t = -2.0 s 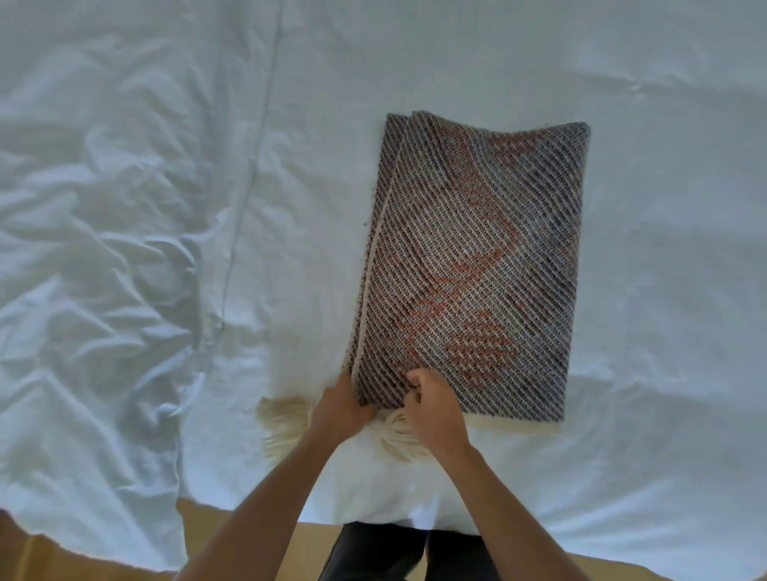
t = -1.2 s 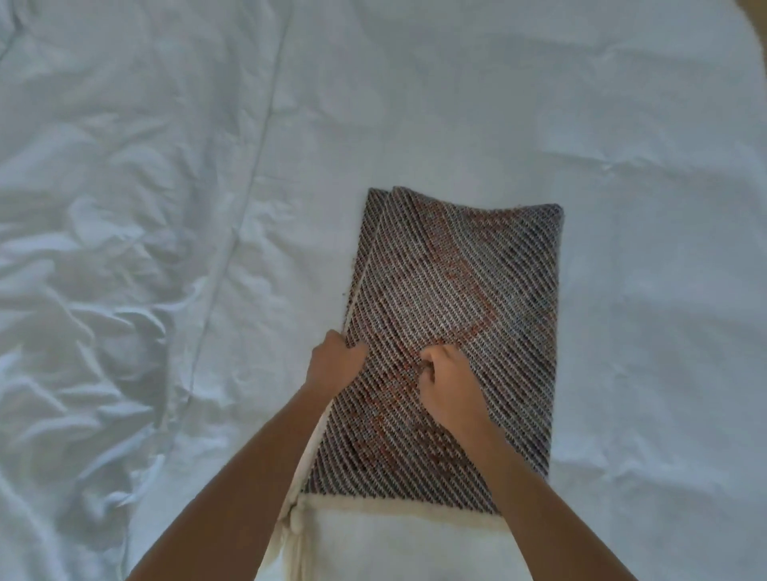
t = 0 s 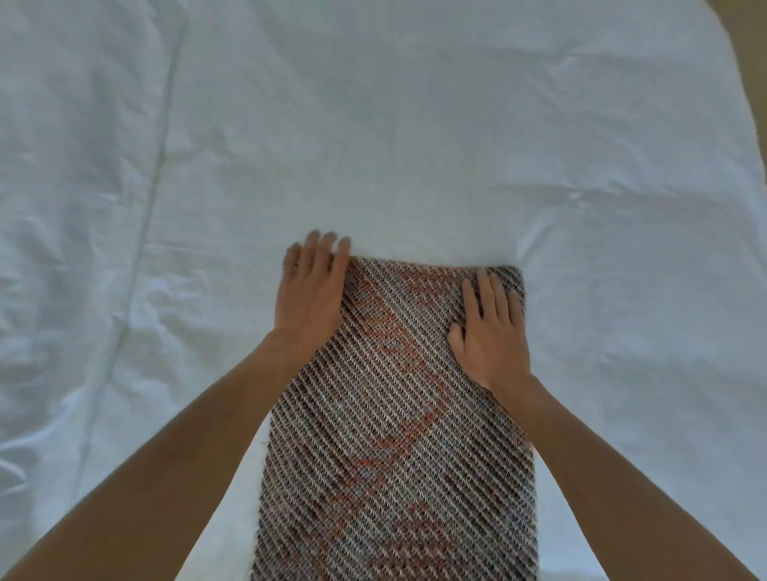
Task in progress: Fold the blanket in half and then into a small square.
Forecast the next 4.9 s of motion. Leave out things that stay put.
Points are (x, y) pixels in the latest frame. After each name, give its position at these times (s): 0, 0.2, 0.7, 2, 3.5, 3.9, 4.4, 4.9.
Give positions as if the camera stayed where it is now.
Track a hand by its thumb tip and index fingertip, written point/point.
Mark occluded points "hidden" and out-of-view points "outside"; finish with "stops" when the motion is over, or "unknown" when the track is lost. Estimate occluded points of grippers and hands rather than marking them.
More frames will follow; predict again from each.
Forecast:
grey-brown and orange knitted blanket: (399, 417) (401, 418) (403, 453) (390, 576) (390, 572) (388, 573) (395, 575) (392, 567)
left hand: (324, 291)/(342, 237) (344, 298)/(356, 250) (330, 303)/(335, 275) outside outside/(377, 542) outside/(325, 551) outside/(249, 552) outside/(285, 551)
right hand: (455, 321)/(470, 281) (467, 304)/(466, 259) (493, 310)/(502, 289) outside outside/(413, 542) outside/(459, 547) outside/(531, 562) outside/(510, 551)

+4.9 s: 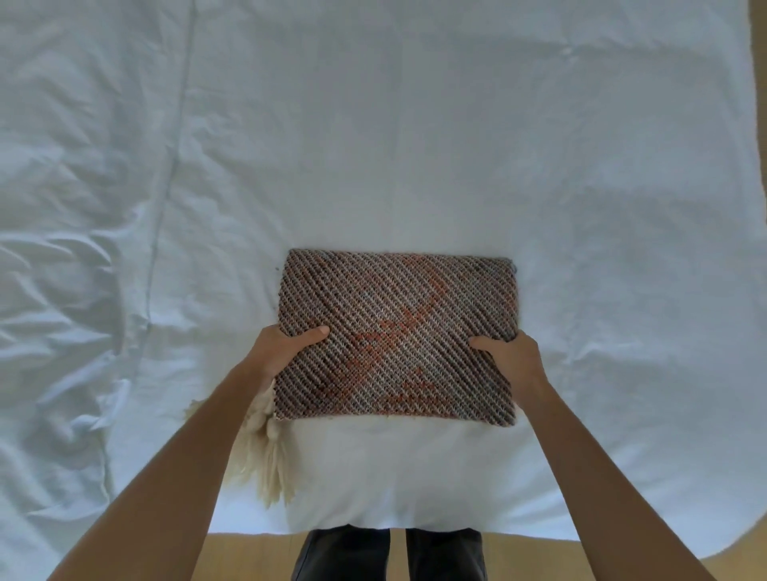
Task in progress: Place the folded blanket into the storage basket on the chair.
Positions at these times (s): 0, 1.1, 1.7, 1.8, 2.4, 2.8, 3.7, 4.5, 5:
grey-brown and orange knitted blanket: (398, 335) (526, 567) outside outside outside outside outside hidden hidden
left hand: (330, 332)/(315, 326) (390, 545)/(361, 483) outside outside outside outside unknown
right hand: (467, 339)/(492, 333) outside/(690, 516) outside outside outside outside unknown

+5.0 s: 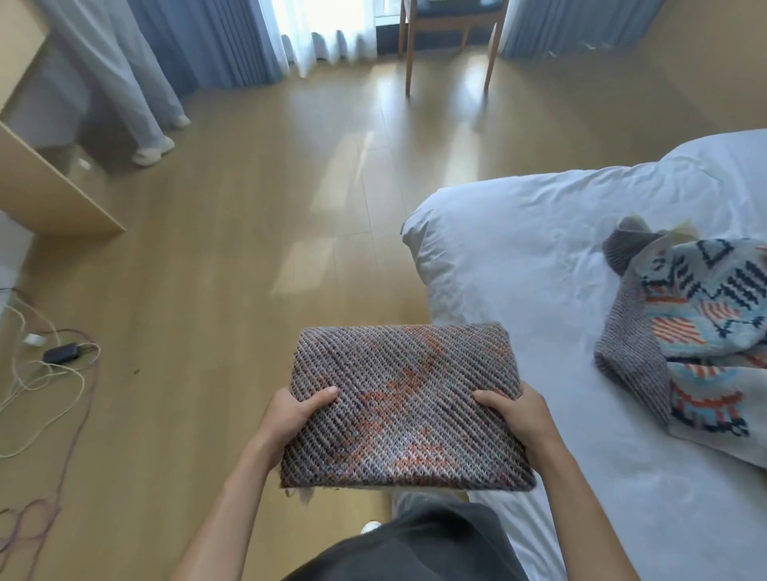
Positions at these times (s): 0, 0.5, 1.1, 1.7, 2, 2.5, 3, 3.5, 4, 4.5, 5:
grey-brown and orange knitted blanket: (406, 406) (413, 240) (386, 122) (396, 47) (413, 10) outside outside outside outside outside outside
left hand: (340, 393)/(331, 390) (358, 227)/(349, 235) (344, 107)/(338, 121) (363, 34)/(358, 47) outside/(376, 12) outside outside outside outside outside outside
right hand: (471, 395)/(484, 380) (465, 232)/(476, 231) (428, 114)/(439, 120) (432, 43)/(442, 49) (446, 7)/(454, 14) outside outside outside outside outside outside

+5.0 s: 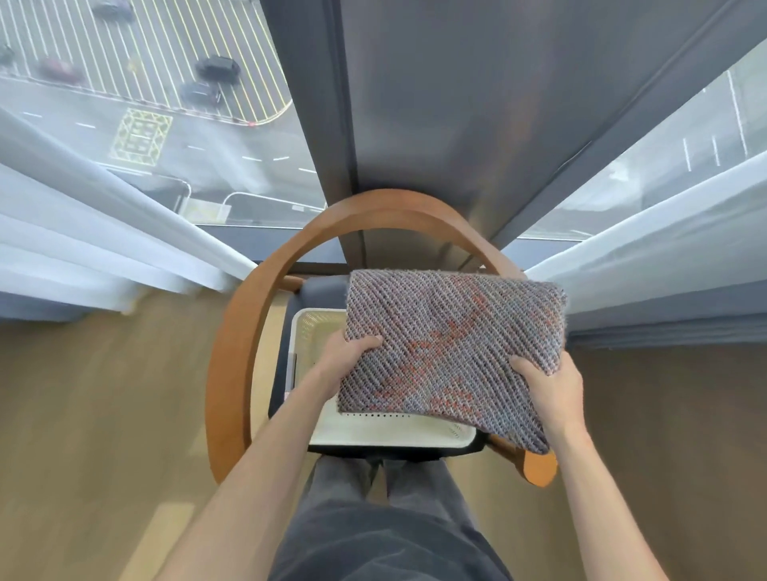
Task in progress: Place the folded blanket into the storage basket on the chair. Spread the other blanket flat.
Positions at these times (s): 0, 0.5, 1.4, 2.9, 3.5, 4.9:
grey-brown and orange knitted blanket: (452, 350) (382, 376) (380, 375) (380, 371) (376, 376) (376, 376)
left hand: (383, 337)/(373, 328) (326, 374)/(318, 368) (347, 384)/(332, 358) (361, 395)/(355, 363) (351, 417)/(350, 414) outside
right hand: (512, 356)/(526, 345) (432, 378)/(447, 367) (429, 402)/(423, 367) (394, 401)/(394, 369) (434, 405)/(430, 396) outside

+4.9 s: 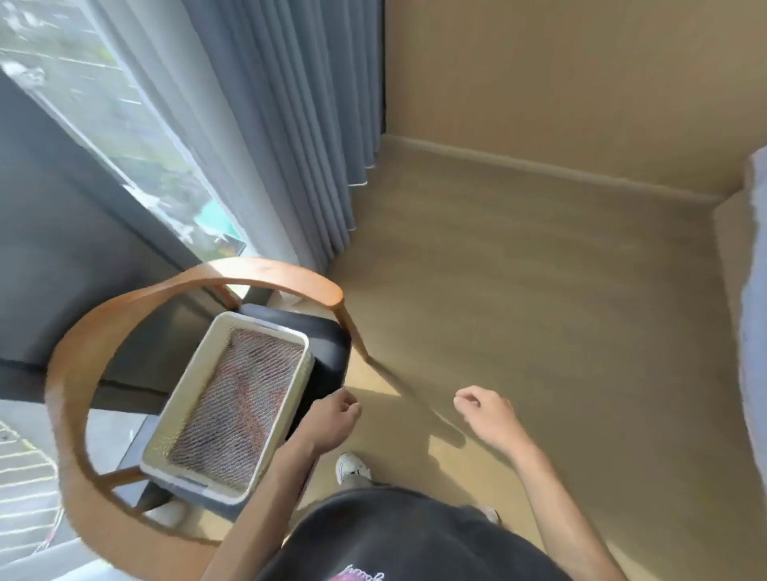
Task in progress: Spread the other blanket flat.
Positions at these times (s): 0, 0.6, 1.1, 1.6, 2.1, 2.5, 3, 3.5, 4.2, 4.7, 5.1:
left hand: (358, 400)/(359, 400) (630, 472)/(619, 470) outside outside outside outside outside outside outside outside outside
right hand: (455, 400)/(451, 403) outside/(743, 569) outside outside outside outside unknown

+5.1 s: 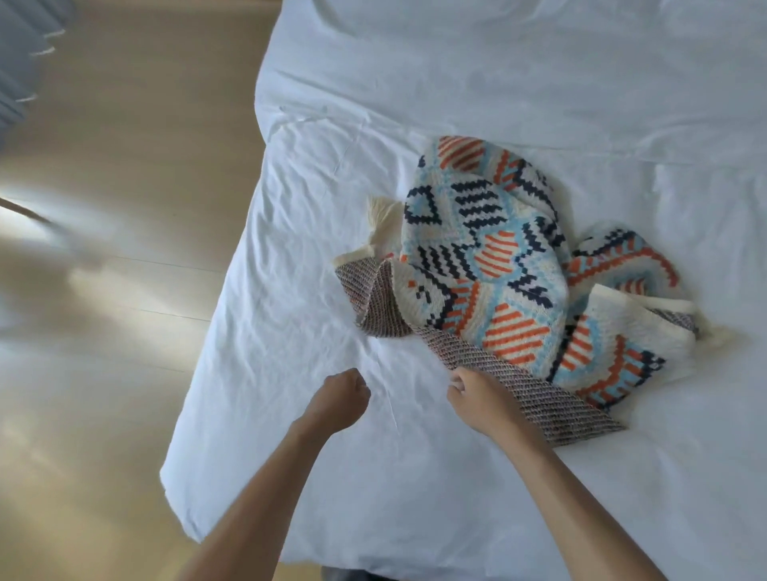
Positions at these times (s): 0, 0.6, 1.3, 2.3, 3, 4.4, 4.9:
cream blanket with colorful geometric pattern: (509, 285) (508, 279) (496, 288) (459, 301) (429, 320) (440, 335) (436, 336)
left hand: (359, 383)/(360, 391) (370, 288)/(389, 260) (305, 363)/(311, 348) (224, 417)/(258, 391) (184, 491)/(217, 454) (406, 460)/(401, 462) (460, 491)/(468, 471)
right hand: (450, 382)/(450, 376) (401, 323)/(405, 290) (432, 380)/(439, 360) (305, 428)/(303, 414) (290, 476)/(282, 449) (476, 511)/(489, 496) (513, 498)/(514, 485)

